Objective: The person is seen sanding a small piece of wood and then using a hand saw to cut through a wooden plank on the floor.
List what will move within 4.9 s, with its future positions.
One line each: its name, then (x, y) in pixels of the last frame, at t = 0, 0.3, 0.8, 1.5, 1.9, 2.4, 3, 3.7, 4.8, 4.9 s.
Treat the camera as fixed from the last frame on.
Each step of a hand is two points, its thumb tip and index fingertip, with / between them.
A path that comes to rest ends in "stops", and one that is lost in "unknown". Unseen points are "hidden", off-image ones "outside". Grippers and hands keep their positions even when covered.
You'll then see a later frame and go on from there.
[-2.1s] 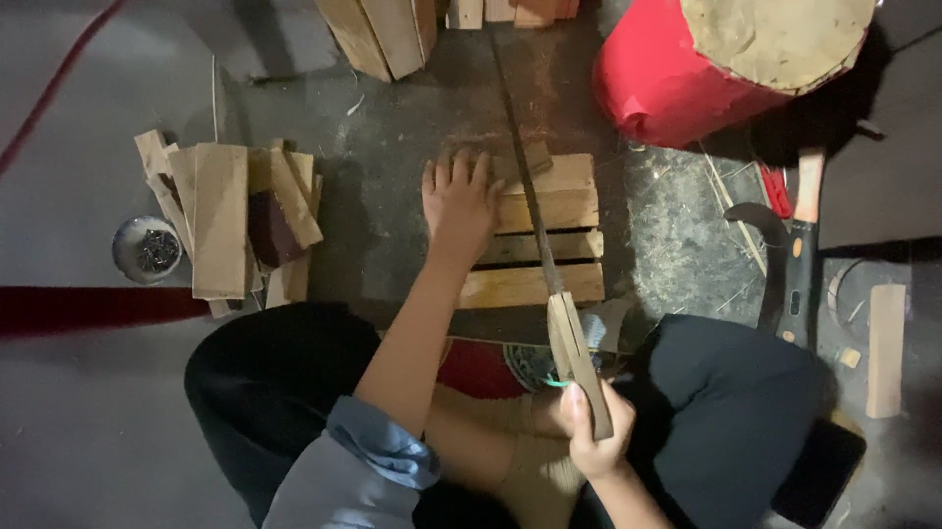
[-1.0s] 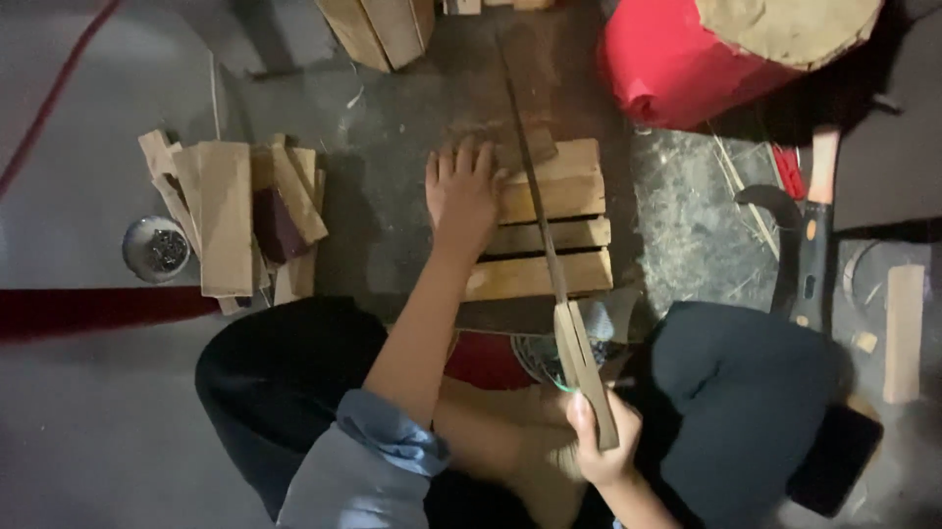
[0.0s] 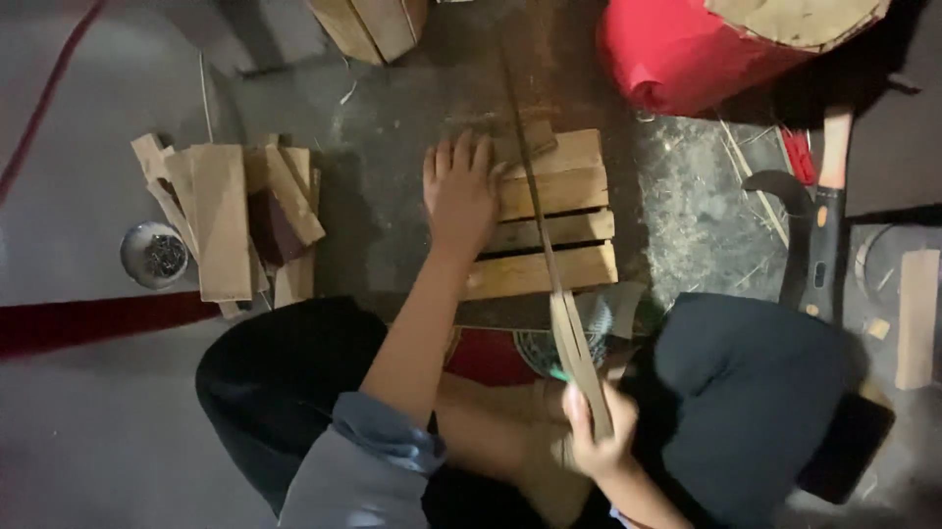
hand saw with wooden handle: (553, 276) (569, 294) (688, 281) (724, 239) (689, 181) (652, 169) (702, 183) (647, 249) (550, 246) (553, 255)
small notched wooden slat: (500, 147) (500, 150) (502, 157) (448, 303) (454, 309) (428, 302) (485, 200) (490, 177) stops
left hand: (498, 167)/(482, 138) (499, 165)/(482, 135) (489, 187)/(470, 136) (418, 301)/(479, 305) (420, 296)/(501, 318) (387, 285)/(458, 331) (489, 227)/(461, 211) (490, 189)/(513, 122) (537, 380)/(576, 338) (543, 399)/(577, 361)
right hand: (576, 386)/(571, 399) (604, 418)/(597, 429) (709, 424)/(703, 421) (781, 330)/(796, 323) (741, 278)/(757, 258) (724, 282)/(701, 248) (740, 256)/(752, 231) (684, 386)/(672, 375) (582, 404)/(577, 371) (608, 425)/(588, 376)

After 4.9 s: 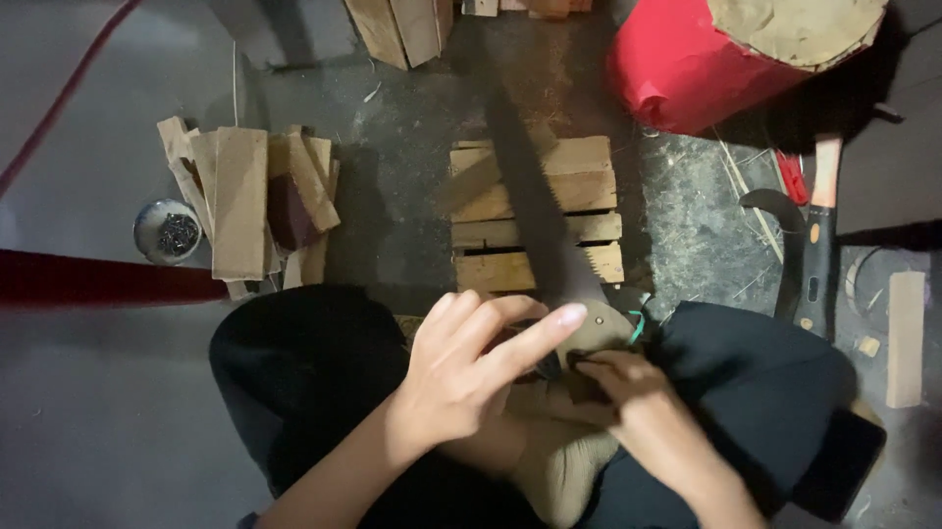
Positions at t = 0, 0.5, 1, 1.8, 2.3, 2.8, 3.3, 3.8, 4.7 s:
hand saw with wooden handle: (552, 250) (569, 250) (569, 250) (569, 250) (569, 250) (542, 259) (560, 257) (575, 244) (552, 269)
left hand: (542, 350)/(574, 308) (597, 440)/(643, 424) (601, 454)/(652, 458) (598, 458)/(643, 451) (499, 397)/(510, 397) (323, 330)/(268, 302) (475, 182)/(447, 144) (494, 175)/(474, 138) (492, 170)/(471, 147)
right hand: (600, 414)/(582, 366) (592, 457)/(604, 411) (612, 465)/(620, 441) (609, 460)/(626, 437) (572, 423)/(586, 374) (558, 417)/(566, 373) (591, 399)/(607, 378) (642, 378)/(624, 390) (591, 384)/(581, 397)

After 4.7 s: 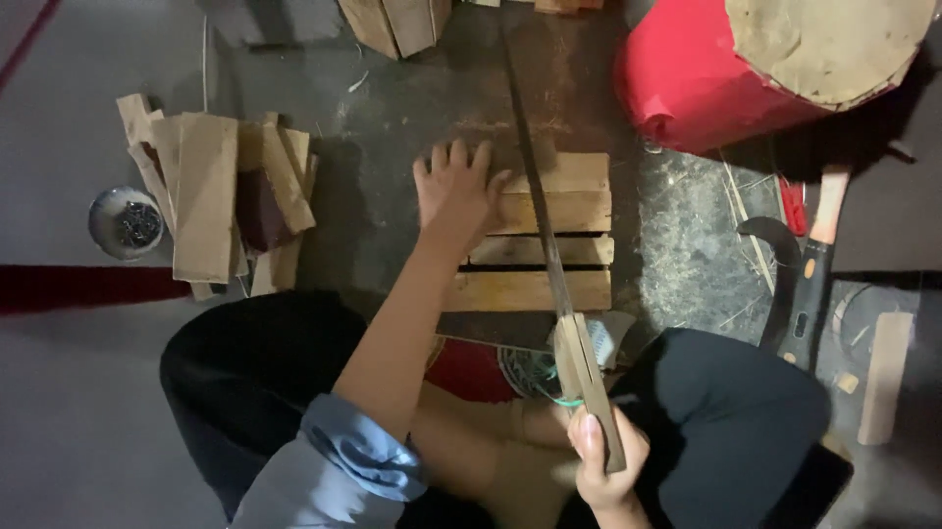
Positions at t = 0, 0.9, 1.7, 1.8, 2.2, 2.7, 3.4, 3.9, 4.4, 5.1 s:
hand saw with wooden handle: (562, 297) (553, 260) (559, 268) (565, 316) (567, 310) (568, 317) (554, 237) (559, 252) (565, 297) (643, 346)
right hand: (589, 417)/(576, 429) (571, 385)/(565, 382) (563, 388)/(565, 396) (567, 416)/(567, 419) (566, 415)/(569, 409) (567, 412)/(567, 446) (558, 348)/(558, 355) (562, 372)/(562, 388) (564, 399)/(568, 412) (668, 505)/(669, 498)

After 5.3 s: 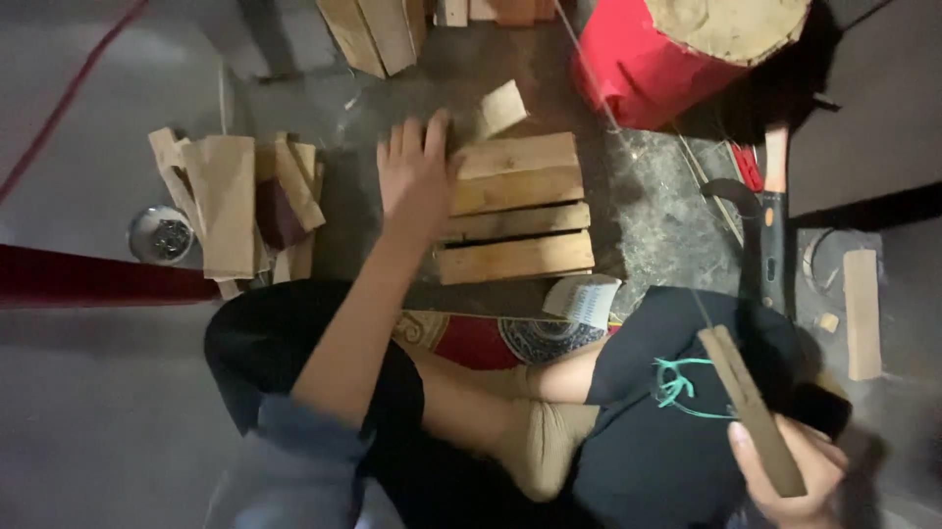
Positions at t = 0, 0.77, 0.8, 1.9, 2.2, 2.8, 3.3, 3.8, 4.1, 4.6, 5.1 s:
hand saw with wooden handle: (695, 294) (683, 258) (681, 252) (546, 240) (534, 253) (523, 235) (513, 209) (525, 237) (515, 210) (526, 238) (522, 240)
small notched wooden slat: (471, 126) (453, 233) (453, 234) (468, 156) (470, 157) stops
left hand: (464, 152)/(445, 113) (434, 224)/(486, 247) (438, 225)/(476, 255) (484, 168)/(463, 139) (479, 168)/(457, 135) (482, 173)/(462, 143) (480, 169)/(466, 145) (485, 171)/(465, 143) (483, 172)/(465, 143) (480, 169)/(464, 142) (480, 171)/(470, 150)
right hand: (736, 433)/(747, 430) (740, 363)/(749, 363) (741, 351)/(748, 352) (579, 349)/(578, 361) (562, 358)/(561, 353) (547, 335)/(546, 341) (534, 304)/(538, 335) (542, 332)/(542, 344) (532, 310)/(533, 321) (546, 340)/(546, 342) (538, 331)/(539, 364)

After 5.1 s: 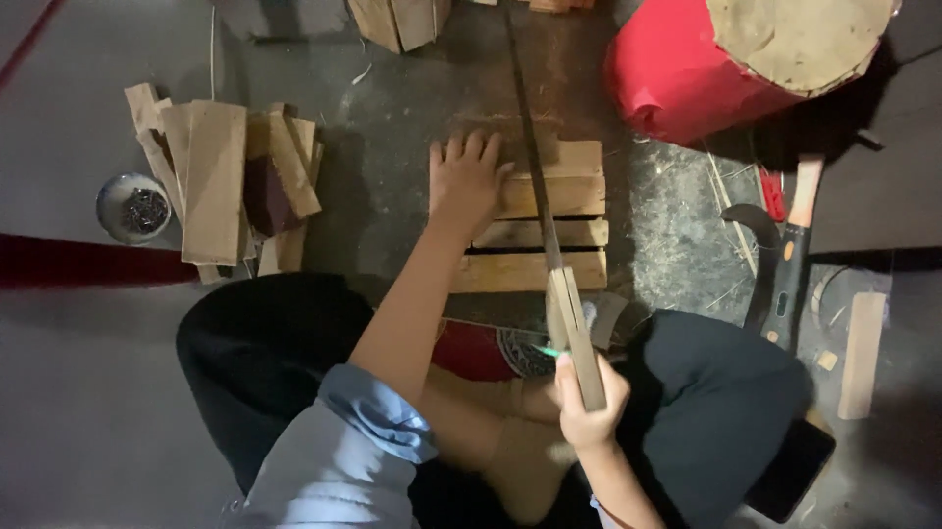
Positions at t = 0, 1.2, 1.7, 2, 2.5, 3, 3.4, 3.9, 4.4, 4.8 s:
hand saw with wooden handle: (552, 253) (542, 250) (542, 210) (552, 267) (556, 260) (543, 220) (549, 258) (553, 236) (553, 242) (560, 241)
right hand: (559, 353)/(558, 389) (550, 340)/(549, 373) (553, 314)/(553, 350) (563, 381)/(562, 384) (570, 378)/(566, 382) (552, 319)/(552, 354) (556, 366)/(558, 371) (563, 337)/(564, 373) (562, 348)/(558, 358) (564, 353)/(563, 357)

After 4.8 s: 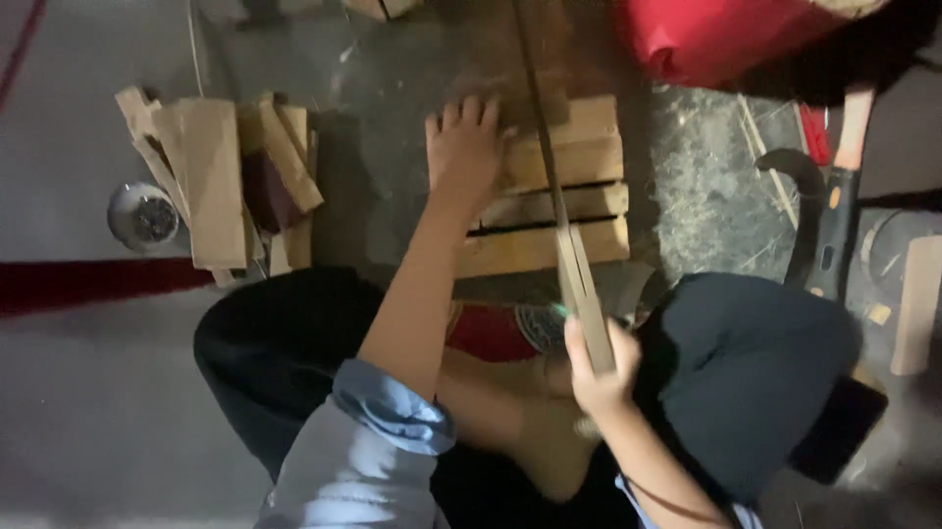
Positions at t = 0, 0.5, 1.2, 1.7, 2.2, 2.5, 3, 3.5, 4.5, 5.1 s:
hand saw with wooden handle: (561, 215) (726, 224) (677, 152) (642, 158) (642, 158) (642, 158) (642, 158) (653, 150) (685, 162) (690, 241)
small notched wooden slat: (511, 113) (455, 116) (470, 213) (522, 243) (531, 278) (540, 263) (511, 239) (496, 138) (495, 147) (503, 147)
left hand: (506, 131)/(487, 99) (483, 112)/(466, 70) (472, 260)/(453, 221) (502, 273)/(512, 224) (524, 287)/(504, 305) (538, 278)/(513, 289) (510, 266)/(493, 262) (507, 168)/(489, 126) (330, 188)/(304, 134) (510, 173)/(491, 132)
right hand: (571, 330)/(570, 335) (778, 351)/(792, 350) (739, 265)/(728, 235) (644, 252)/(676, 199) (553, 284)/(562, 262) (564, 266)/(574, 257) (631, 261)/(655, 231) (690, 272)/(731, 241) (746, 251)/(744, 236) (748, 366)/(749, 344)

